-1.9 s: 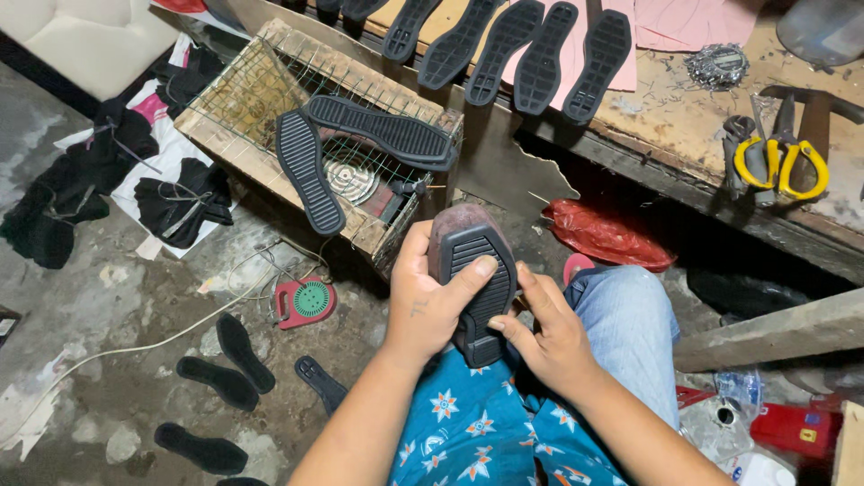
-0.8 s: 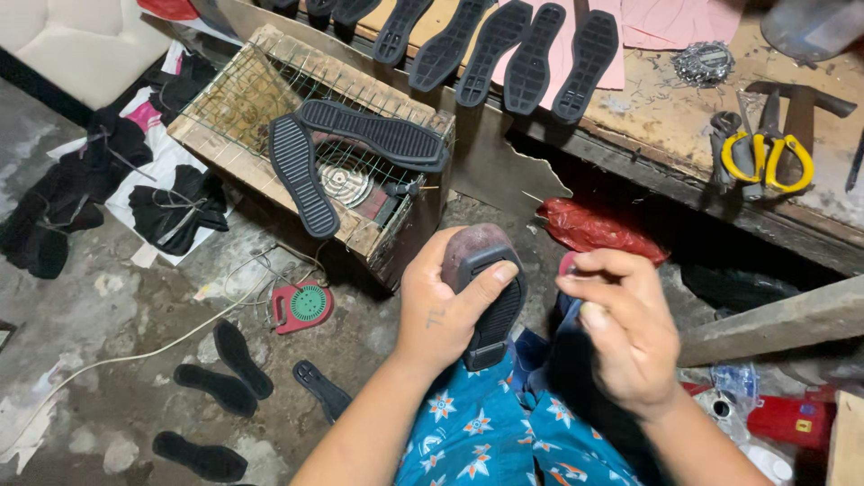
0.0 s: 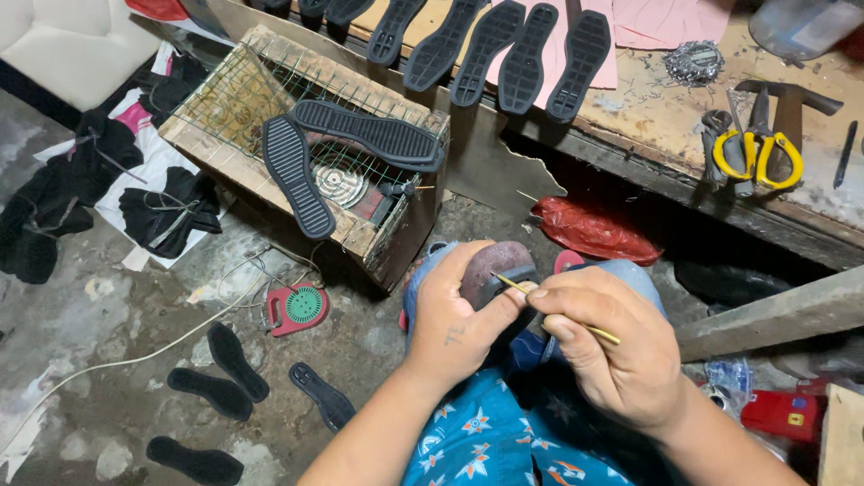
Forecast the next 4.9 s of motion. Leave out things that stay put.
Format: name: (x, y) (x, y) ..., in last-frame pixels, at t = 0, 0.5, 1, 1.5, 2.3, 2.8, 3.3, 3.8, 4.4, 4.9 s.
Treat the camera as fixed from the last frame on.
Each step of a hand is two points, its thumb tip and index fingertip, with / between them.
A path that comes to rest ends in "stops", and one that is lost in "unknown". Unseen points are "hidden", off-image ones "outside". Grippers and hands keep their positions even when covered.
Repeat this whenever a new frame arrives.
brown loafer on a wooden last: (494, 267) (494, 263) (484, 257) (480, 256) (439, 261) (421, 255) (410, 253) (409, 254) (411, 258) (462, 227)
black ribbed rubber sole: (510, 308) (509, 303) (499, 304) (496, 302) (454, 301) (429, 292) (411, 283) (401, 281) (398, 281) (468, 279)
thin yellow marking stick: (553, 306) (553, 301) (566, 289) (564, 292) (512, 300) (489, 299) (482, 301) (481, 307) (485, 310) (526, 247)
left hand: (523, 292)/(506, 254) (521, 286)/(508, 248) (517, 284)/(499, 251) (512, 284)/(499, 254) (450, 277)/(432, 248) (406, 265)/(399, 242) (371, 255)/(372, 239) (358, 248)/(363, 237) (341, 242)/(350, 232) (472, 249)/(464, 211)
right hand: (553, 320)/(544, 296) (554, 311)/(546, 291) (564, 297)/(559, 278) (561, 298)/(557, 280) (508, 316)/(502, 293) (483, 315)/(480, 294) (478, 316)/(473, 292) (481, 331)/(471, 305) (483, 324)/(475, 305) (501, 283)/(508, 214)

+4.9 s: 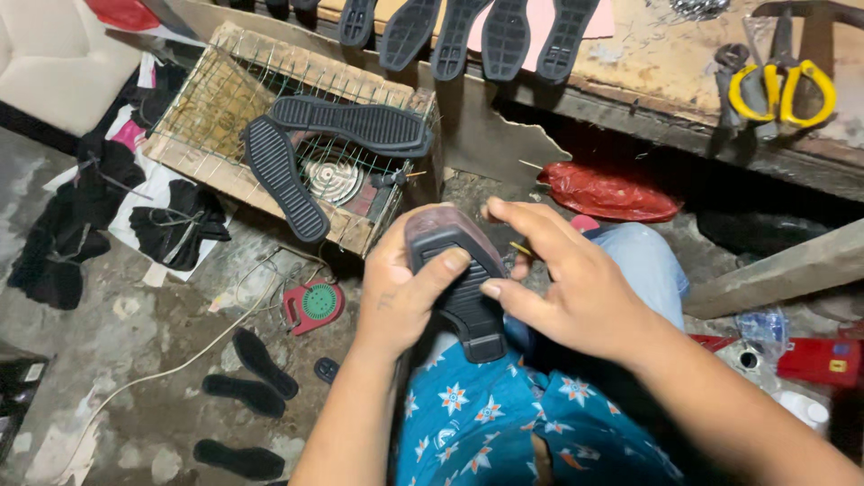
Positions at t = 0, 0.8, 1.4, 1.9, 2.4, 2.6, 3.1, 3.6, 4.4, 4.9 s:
brown loafer on a wooden last: (448, 232) (542, 248) (553, 264) (555, 264) (558, 269) (559, 269) (555, 270) (553, 272) (559, 266) (557, 264)
black ribbed rubber sole: (462, 289) (562, 259) (565, 290) (569, 291) (580, 290) (583, 290) (597, 282) (592, 282) (581, 291) (578, 288)
thin yellow marking stick: (521, 248) (650, 208) (666, 261) (659, 263) (650, 283) (646, 292) (578, 303) (584, 304) (612, 288) (618, 284)
left hand: (461, 258)/(450, 213) (524, 335)/(482, 258) (509, 330)/(501, 270) (549, 321)/(518, 254) (572, 303)/(524, 238) (573, 306)/(521, 238) (556, 307)/(523, 242) (558, 308)/(521, 243) (571, 301)/(525, 240) (570, 302)/(522, 241)
right hand: (497, 291)/(496, 214) (608, 214)/(612, 196) (628, 275)/(641, 249) (616, 283)/(634, 252) (623, 282)/(645, 249) (664, 278)/(644, 269) (573, 311)/(563, 299) (581, 309)/(575, 295) (609, 292)/(601, 284) (612, 288)/(606, 278)

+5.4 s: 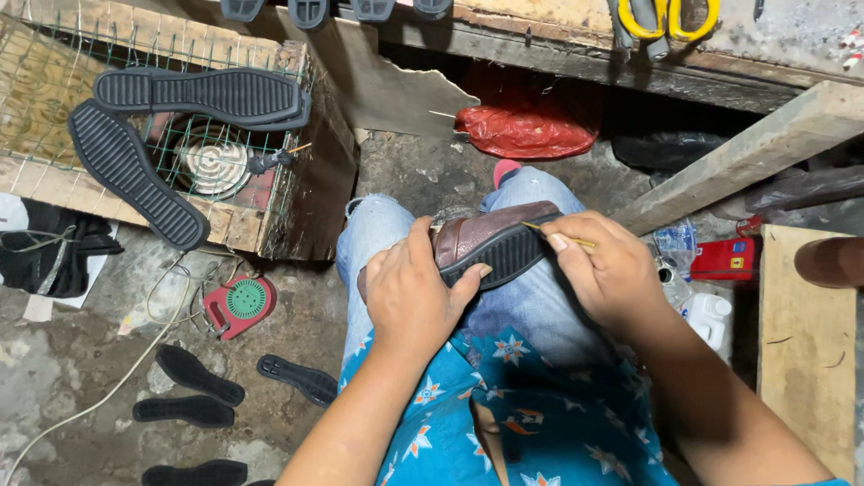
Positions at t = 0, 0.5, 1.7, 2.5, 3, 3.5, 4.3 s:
brown loafer on a wooden last: (467, 238) (487, 232) (451, 256) stops
black ribbed rubber sole: (497, 257) (508, 257) (464, 273) stops
thin yellow marking stick: (559, 235) (583, 232) (516, 283) (533, 278) (553, 271) (543, 281) (532, 288)
left hand: (484, 273)/(424, 218) (490, 276)/(434, 218) (493, 282)/(465, 238) (498, 282)/(458, 235) (495, 279)/(454, 234) (489, 279)/(451, 236) (496, 277)/(457, 240)
right hand: (558, 241)/(550, 230) (548, 250)/(558, 202) (518, 292)/(507, 278) (536, 284)/(527, 272) (548, 276)/(543, 261) (542, 288)/(535, 273) (527, 296)/(522, 281)

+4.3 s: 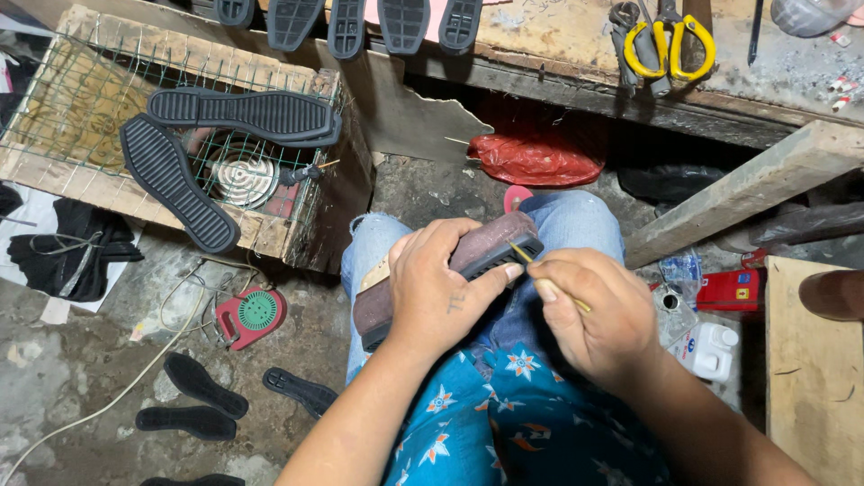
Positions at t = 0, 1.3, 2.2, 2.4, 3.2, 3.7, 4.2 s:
brown loafer on a wooden last: (467, 251) (336, 261) (275, 210) (307, 175) outside outside outside
black ribbed rubber sole: (486, 262) (361, 240) (572, 212) (579, 196) (559, 142) stops
thin yellow marking stick: (549, 277) (412, 260) (622, 220) (637, 200) hidden hidden hidden
left hand: (514, 271)/(479, 236) (271, 232)/(303, 185) (278, 212)/(251, 149) (307, 189)/(285, 112) (388, 87)/(365, 60) (357, 72)/(368, 53) (344, 70)/(349, 60)
right hand: (544, 284)/(540, 270) (392, 307)/(396, 225) (593, 258)/(615, 201) (608, 229)/(623, 189) outside outside outside

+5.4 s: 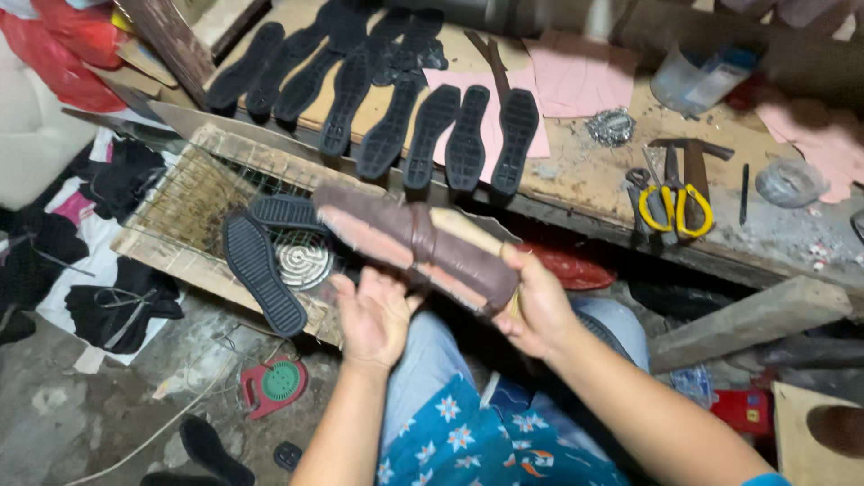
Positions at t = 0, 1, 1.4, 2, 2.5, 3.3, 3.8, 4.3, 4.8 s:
black ribbed rubber sole: (602, 337) (492, 345) (437, 378) (442, 373) (444, 371) (401, 338) (404, 330) (411, 340) (423, 346)
brown loafer on a wooden last: (421, 251) (417, 324) (412, 336) (418, 332) (423, 332) (393, 319) (390, 308) (392, 310) (399, 312)
left hand: (336, 279)/(388, 245) (372, 316)/(390, 286) (365, 327)/(396, 301) (371, 329)/(401, 298) (431, 334)/(413, 298) (355, 275)/(357, 265) (440, 338)/(379, 304) (431, 345)/(406, 306) (448, 364)/(419, 314)
right hand: (510, 249)/(471, 254) (527, 349)/(513, 342) (467, 361)/(454, 357) (472, 358)/(463, 352) (468, 352)/(460, 350) (457, 404)/(459, 355) (454, 405)/(459, 361) (472, 408)/(463, 377) (470, 398)/(469, 367)

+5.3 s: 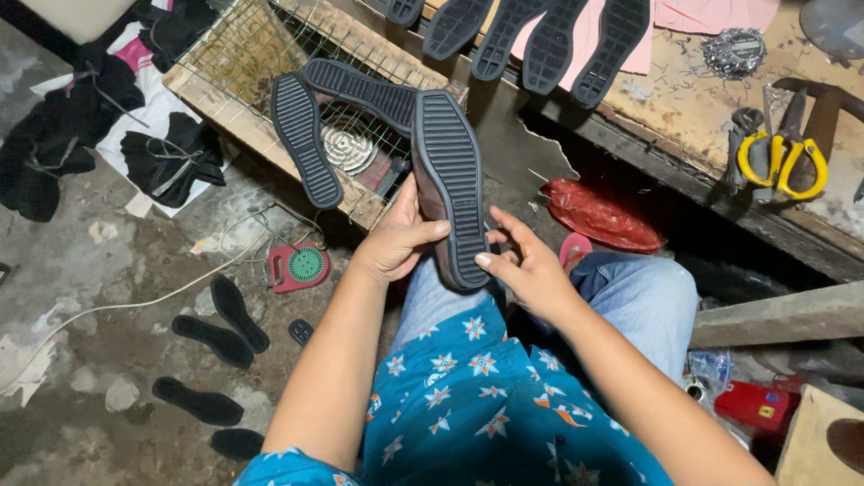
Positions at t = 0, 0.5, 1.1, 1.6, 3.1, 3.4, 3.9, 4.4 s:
black ribbed rubber sole: (452, 189) (448, 185) (434, 182) (424, 191) (437, 194) stops
thin yellow marking stick: hidden hidden hidden (515, 271) (496, 236) (504, 251) (504, 260) (503, 266)
left hand: (449, 227)/(442, 162) (445, 224)/(441, 164) (453, 211)/(432, 168) (445, 220)/(430, 175) (459, 228)/(438, 170) (458, 220)/(437, 176) (460, 210)/(439, 176) (460, 211)/(435, 177)
right hand: (483, 264)/(492, 212) (477, 263)/(483, 207) (491, 256)/(480, 241) (489, 277)/(481, 251) (498, 248)/(494, 238) (499, 254)/(500, 250) (496, 262)/(497, 259) (494, 271)/(493, 267)

